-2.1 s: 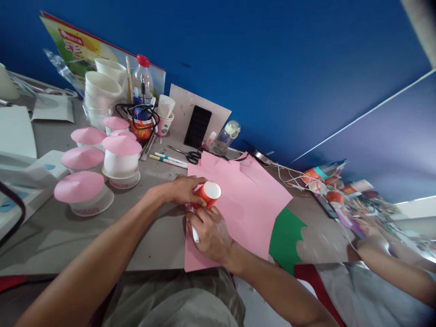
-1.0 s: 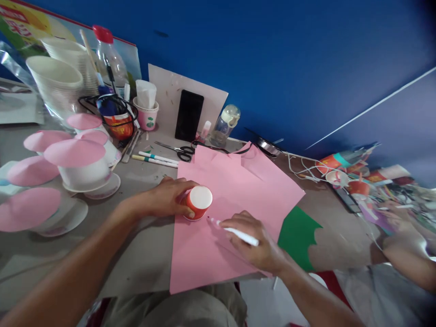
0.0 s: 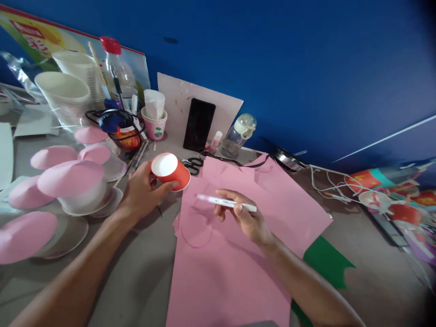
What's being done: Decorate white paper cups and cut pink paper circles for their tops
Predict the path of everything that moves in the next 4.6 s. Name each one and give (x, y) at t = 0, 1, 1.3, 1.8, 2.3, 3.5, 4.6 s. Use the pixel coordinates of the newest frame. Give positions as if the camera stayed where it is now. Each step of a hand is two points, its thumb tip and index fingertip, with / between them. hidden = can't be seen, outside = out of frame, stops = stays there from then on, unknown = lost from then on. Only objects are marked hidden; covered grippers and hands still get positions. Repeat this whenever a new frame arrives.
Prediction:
red paper cup: (197, 211) (191, 197) (203, 213) (183, 184) (190, 191) (217, 252) (216, 255)
white marker with pink tip: (228, 203) (240, 210) (252, 178) (236, 187) (218, 216) (251, 204) (226, 195)
pink sheet with traced circle: (232, 232) (232, 232) (232, 232) (230, 232) (228, 220) (224, 215) (221, 219)
plain pink paper sheet: (215, 295) (215, 295) (215, 295) (215, 295) (231, 289) (230, 304) (230, 313)
right hand: (235, 201)/(218, 193) (244, 196)/(236, 210) (259, 175)/(242, 171) (221, 201)/(227, 178) (206, 226)/(200, 197) (240, 215)/(241, 192) (215, 211)/(216, 188)

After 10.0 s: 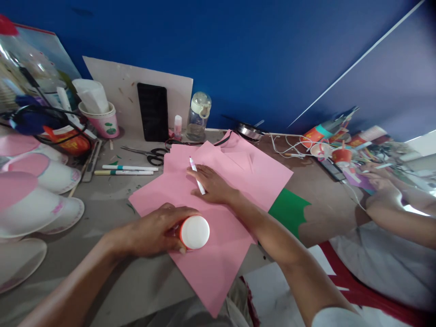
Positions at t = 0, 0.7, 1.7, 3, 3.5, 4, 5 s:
white marker with pink tip: (197, 176) (212, 167) (203, 289) (201, 287) (215, 289) (203, 287) (208, 290)
left hand: (183, 244)/(198, 217) (182, 251)/(201, 217) stops
right hand: (190, 194)/(186, 173) (205, 177)/(202, 157) (199, 293)/(181, 284) (197, 291)/(182, 281) (214, 295)/(198, 286) (199, 293)/(184, 284) (204, 294)/(189, 285)

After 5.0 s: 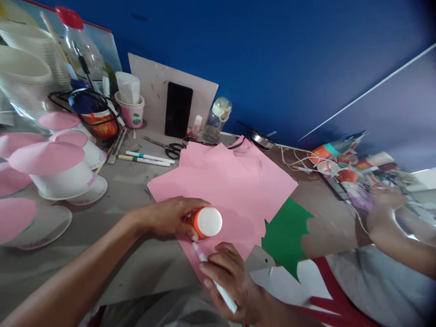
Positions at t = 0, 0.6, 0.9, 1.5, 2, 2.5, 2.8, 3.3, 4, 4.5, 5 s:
red paper cup: (207, 223) (207, 222) (207, 222) (205, 219) (175, 162) (177, 167) (181, 165) (193, 156) (187, 160) (186, 157) (190, 152)
white marker with pink tip: (215, 277) (220, 280) (221, 279) (223, 280) (235, 206) (210, 157) (198, 154) (211, 149) (203, 155) (204, 153) (207, 149)
left hand: (197, 239)/(214, 212) (198, 240)/(214, 212) (198, 239)/(213, 212) (200, 235)/(212, 208) (182, 169)/(176, 150) (178, 171)/(173, 152) (174, 168)/(175, 154) (168, 164)/(169, 160) (164, 158)/(160, 154) (161, 157)/(158, 159) (164, 158)/(159, 160)
right hand: (211, 281)/(199, 269) (216, 285)/(205, 274) (217, 283)/(206, 272) (220, 286)/(207, 273) (227, 217)/(221, 202) (189, 186)/(202, 145) (178, 181)/(188, 142) (192, 166)/(202, 138) (188, 172)/(193, 146) (187, 170)/(195, 144) (191, 160)/(201, 140)

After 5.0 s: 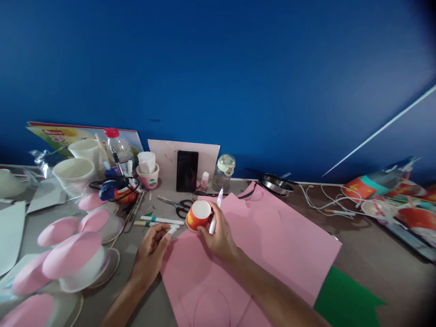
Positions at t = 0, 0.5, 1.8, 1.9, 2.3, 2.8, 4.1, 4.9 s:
red paper cup: (198, 216) (191, 208) stops
white marker with pink tip: (216, 212) (219, 231) (200, 254) (199, 256) (201, 262) (196, 260) (208, 235) (219, 226)
small translucent marker cap: (173, 229) (168, 231) (174, 243) (174, 245) (176, 249) (174, 236) (191, 214) (207, 208)
pink sheet with traced circle: (228, 254) (228, 254) (228, 254) (228, 254) (228, 254) (228, 254) (227, 256) (221, 279)
left hand: (172, 232)/(169, 228) (168, 229)/(168, 230) (173, 234)/(176, 241) (174, 235)/(177, 243) (172, 240)/(178, 248) (162, 232)/(167, 227) (170, 234)/(169, 239) (176, 242)/(171, 248)
right hand: (200, 226)/(209, 203) (218, 242)/(208, 223) (193, 259)/(180, 260) (193, 261)/(180, 263) (196, 267)/(181, 269) (191, 271)/(180, 263) (202, 243)/(193, 233) (216, 237)/(206, 220)

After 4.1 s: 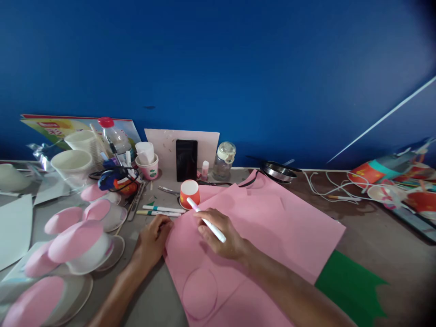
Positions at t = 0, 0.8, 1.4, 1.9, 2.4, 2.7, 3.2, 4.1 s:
red paper cup: (189, 194) (189, 194) (189, 194) (189, 194) (189, 194) (189, 194) (174, 187) (152, 182)
white marker with pink tip: (206, 220) (218, 210) (235, 194) (240, 186) (228, 202) (217, 218) stops
small translucent marker cap: (191, 202) (207, 195) (227, 184) (234, 171) (226, 189) (219, 193) stops
pink sheet with traced circle: (228, 241) (222, 263) (232, 248) (234, 247) (236, 252) (235, 250) (235, 256) (231, 256)
left hand: (171, 221)/(171, 226) (176, 229)/(172, 234) (189, 241)/(194, 239) (189, 252)/(180, 254) (196, 262)/(187, 265) (195, 263)/(185, 263) stops
right hand: (202, 228)/(193, 219) (216, 223)/(206, 207) (231, 198)/(224, 190) (238, 195)/(231, 181) (232, 205)/(223, 202) (221, 198)/(218, 181) (176, 188)/(179, 168) (172, 198)/(175, 194)

